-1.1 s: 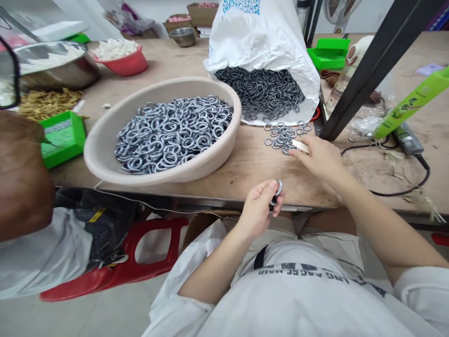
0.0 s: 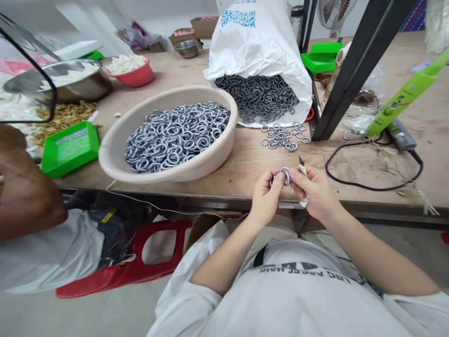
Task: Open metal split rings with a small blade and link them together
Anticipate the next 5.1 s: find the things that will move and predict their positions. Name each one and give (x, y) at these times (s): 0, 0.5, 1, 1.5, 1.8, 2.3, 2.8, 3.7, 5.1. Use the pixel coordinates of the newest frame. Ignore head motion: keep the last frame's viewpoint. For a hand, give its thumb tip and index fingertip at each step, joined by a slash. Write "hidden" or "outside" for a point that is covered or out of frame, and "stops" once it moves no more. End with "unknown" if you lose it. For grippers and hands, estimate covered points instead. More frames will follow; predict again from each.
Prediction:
small blade with white handle: (302, 168) (295, 183) (295, 184) (300, 185) (298, 192) (297, 187) (304, 173) hidden (295, 168)
bunch of metal rings: (283, 178) (280, 189) (283, 194) (283, 187) (282, 189) (280, 187) (286, 182) (286, 195) hidden
left hand: (283, 173)/(284, 180) (283, 176)/(281, 190) (287, 184)/(286, 195) (282, 177)/(280, 188) (282, 178)/(283, 190) (278, 176)/(280, 184) (281, 172)/(283, 179) (285, 175)/(285, 188) (219, 114)/(206, 100)
right hand: (290, 171)/(291, 180) (290, 184)/(290, 190) (290, 185)/(297, 197) (283, 194)/(286, 179) (289, 192)/(281, 177) (292, 186)/(287, 180) (290, 172)/(291, 174) (287, 187)/(298, 198) (297, 171)/(305, 182)

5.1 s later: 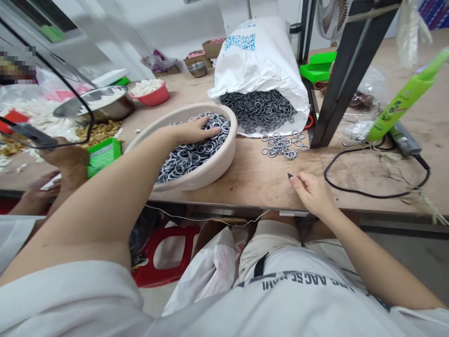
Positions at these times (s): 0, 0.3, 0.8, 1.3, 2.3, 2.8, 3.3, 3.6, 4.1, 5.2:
small blade with white handle: (291, 176) (291, 177) (295, 172) (296, 167) (305, 148) (294, 149) (291, 139) (284, 161) (289, 154) (295, 153)
bunch of metal rings: hidden hidden hidden hidden (290, 144) (283, 149) (278, 150) (277, 150) (280, 159) (278, 160)
left hand: (220, 127)/(210, 115) (229, 113)/(214, 109) (288, 149)/(283, 137) (263, 142)/(265, 138) (288, 144)/(288, 143) (279, 140)/(284, 154) (277, 139)/(280, 161) (276, 138)/(276, 160) (280, 148)/(280, 170) (274, 149)/(280, 169)
right hand: (292, 178)/(302, 189) (292, 178)/(303, 189) (295, 174)/(299, 185) (297, 169)/(297, 180) (292, 147)/(292, 153) (281, 154)/(281, 145) (286, 141)/(289, 152) (279, 163)/(286, 170) (289, 152)/(299, 165) (283, 156)/(289, 162)

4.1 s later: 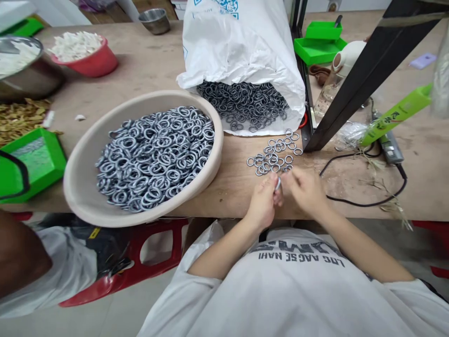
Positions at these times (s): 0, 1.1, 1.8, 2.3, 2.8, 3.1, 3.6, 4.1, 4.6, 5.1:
small blade with white handle: (286, 173) (293, 176) (302, 162) (291, 172) (285, 187) (283, 188) (286, 164) (283, 174) (284, 181) (283, 193)
bunch of metal rings: (278, 183) (275, 184) (271, 189) (280, 181) (276, 182) (278, 182) (266, 189) (266, 189) (275, 190) (275, 191)
left hand: (278, 173)/(277, 193) (272, 173)/(276, 191) (272, 180)/(276, 198) (281, 177)/(282, 186) (275, 172)/(275, 190) (277, 173)/(274, 189) (269, 180)/(273, 188) (269, 176)/(270, 175) (274, 178)/(276, 190) (272, 178)/(273, 192)
right hand: (287, 173)/(296, 185) (281, 181)/(287, 183) (293, 166)/(296, 166) (283, 176)/(285, 177) (281, 189)/(286, 193) (279, 193)/(288, 199) (280, 166)/(285, 162) (271, 178)/(279, 179) (276, 186)/(277, 179) (276, 199)/(293, 205)

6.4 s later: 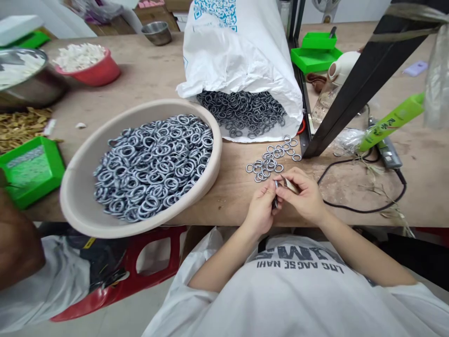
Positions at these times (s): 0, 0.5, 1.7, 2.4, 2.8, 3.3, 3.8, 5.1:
small blade with white handle: (289, 185) (283, 190) (281, 169) (299, 179) (284, 191) (276, 167) (285, 181) (269, 172)
pair of metal rings: hidden hidden hidden (283, 189) (278, 187) (256, 187) (271, 191) hidden
left hand: (275, 180)/(278, 191) (274, 179)/(275, 194) (191, 159)/(182, 148) (279, 182)/(280, 198) (276, 180)/(276, 194) (257, 187)/(263, 183) (272, 179)/(277, 188) (186, 167)/(190, 159)
right hand: (276, 189)/(274, 179) (280, 194)/(283, 201) (280, 171)/(279, 169) (287, 180)/(285, 180) (282, 200)/(281, 205) (273, 171)/(274, 166) (275, 180)/(272, 182) (264, 176)/(267, 169)

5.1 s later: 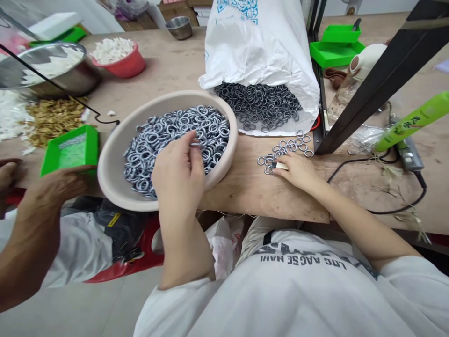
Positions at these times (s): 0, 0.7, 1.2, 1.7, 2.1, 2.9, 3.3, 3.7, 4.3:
small blade with white handle: (281, 166) (303, 177) (301, 180) (304, 171) (294, 184) (288, 166) (294, 175) (289, 186) (266, 168)
metal ring: hidden hidden hidden hidden hidden (274, 169) (280, 177) (284, 177) hidden
left hand: (208, 151)/(210, 145) (290, 170)/(295, 174) (287, 171)/(291, 182) (285, 166)/(287, 186) (289, 169)/(287, 187) (267, 174)/(271, 171) (279, 170)/(280, 187) (284, 170)/(282, 186) (201, 159)/(194, 141)
right hand: (276, 169)/(278, 163) (293, 174)/(291, 178) (290, 177)/(290, 182) (297, 176)/(298, 183) (290, 188)/(297, 196) (276, 170)/(278, 174) (292, 175)/(292, 184) (282, 194)/(294, 199) (268, 172)/(270, 169)

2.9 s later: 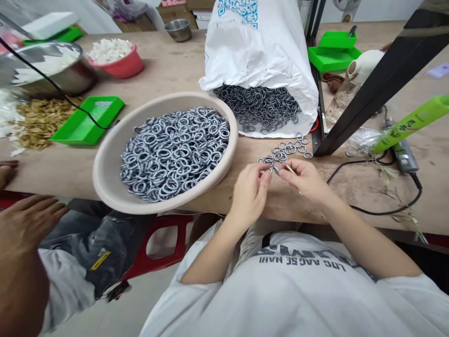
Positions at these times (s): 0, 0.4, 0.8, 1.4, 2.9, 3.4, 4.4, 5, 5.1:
small blade with white handle: (288, 168) (295, 176) (289, 187) (265, 170) (276, 162) (270, 168) (278, 190) (275, 160) (279, 162)
metal ring: (274, 170) (281, 178) (284, 179) hidden hidden hidden hidden hidden hidden
few metal rings: hidden hidden hidden hidden (267, 205) (252, 182) (274, 185) (250, 188) (253, 188)
left hand: (268, 176)/(271, 173) (279, 172)/(281, 189) (285, 172)/(282, 188) (201, 161)/(194, 143) (261, 195)/(263, 212) (248, 177)/(257, 179) (271, 176)/(273, 195) (251, 177)/(258, 175) (256, 176)/(264, 178)
right hand: (277, 172)/(278, 175) (293, 176)/(292, 186) (282, 195)/(295, 200) (268, 174)/(269, 171) (267, 168)/(276, 176) (258, 170)/(261, 175) (277, 195)/(284, 201) (270, 163)/(273, 167) (271, 166)/(274, 171)

